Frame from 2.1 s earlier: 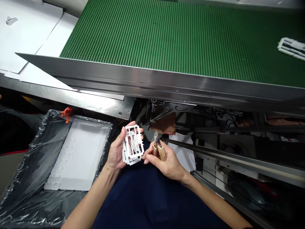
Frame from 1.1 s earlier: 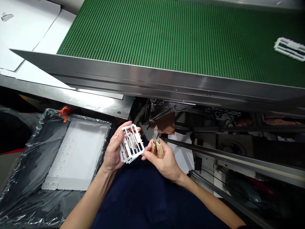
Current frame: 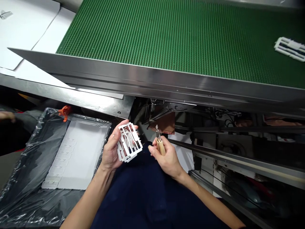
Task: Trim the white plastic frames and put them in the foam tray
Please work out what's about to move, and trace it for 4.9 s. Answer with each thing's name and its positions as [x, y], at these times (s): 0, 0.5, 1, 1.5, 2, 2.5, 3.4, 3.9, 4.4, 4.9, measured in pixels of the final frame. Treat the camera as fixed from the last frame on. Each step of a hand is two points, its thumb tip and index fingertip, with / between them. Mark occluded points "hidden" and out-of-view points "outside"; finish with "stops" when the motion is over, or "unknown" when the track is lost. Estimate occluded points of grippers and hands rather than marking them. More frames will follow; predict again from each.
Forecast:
stack of white plastic frames: [129, 142] [125, 145] [118, 150] [116, 157] [118, 158] [121, 156] [126, 153] [120, 144] [126, 145] [114, 139]
white plastic frame: hidden [132, 139] [139, 140] [134, 146] [134, 147] [134, 146] [142, 140] [153, 137] [151, 135] hidden
cutting pliers with tan handles: [160, 141] [154, 140] [151, 133] [146, 153] [148, 153] [154, 147] [153, 145] [163, 138] [163, 137] [127, 140]
left hand: [120, 129]/[127, 121] [120, 132]/[126, 123] [121, 133]/[122, 130] [124, 146]/[129, 130] [122, 147]/[127, 132] [123, 144]/[126, 130] [132, 139]/[133, 127] [131, 135]/[122, 123] [129, 126]/[132, 127] [108, 125]/[120, 128]
right hand: [152, 147]/[154, 146] [141, 150]/[150, 140] [142, 146]/[143, 143] [138, 160]/[142, 146] [138, 162]/[143, 144] [139, 165]/[147, 145] [142, 151]/[150, 137] [161, 134]/[153, 140] [159, 132]/[152, 138] [119, 147]/[124, 141]

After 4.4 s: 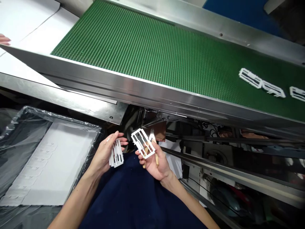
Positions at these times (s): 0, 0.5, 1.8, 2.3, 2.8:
stack of white plastic frames: [116, 153] [104, 147] [4, 53] outside outside
cutting pliers with tan handles: [154, 146] [117, 148] [98, 110] stops
left hand: [121, 133]/[124, 134] [98, 131]/[110, 134] [33, 66]/[21, 57] [44, 147]/[39, 153] [62, 143]/[60, 147]
right hand: [150, 141]/[143, 146] [108, 156]/[114, 148] [98, 113]/[97, 103] stops

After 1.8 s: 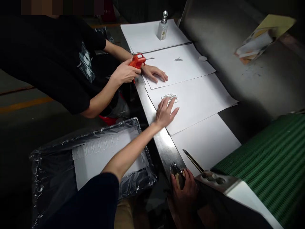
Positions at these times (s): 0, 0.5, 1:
left hand: [174, 112]/[173, 103] [115, 141]/[110, 141] [123, 145]/[119, 145]

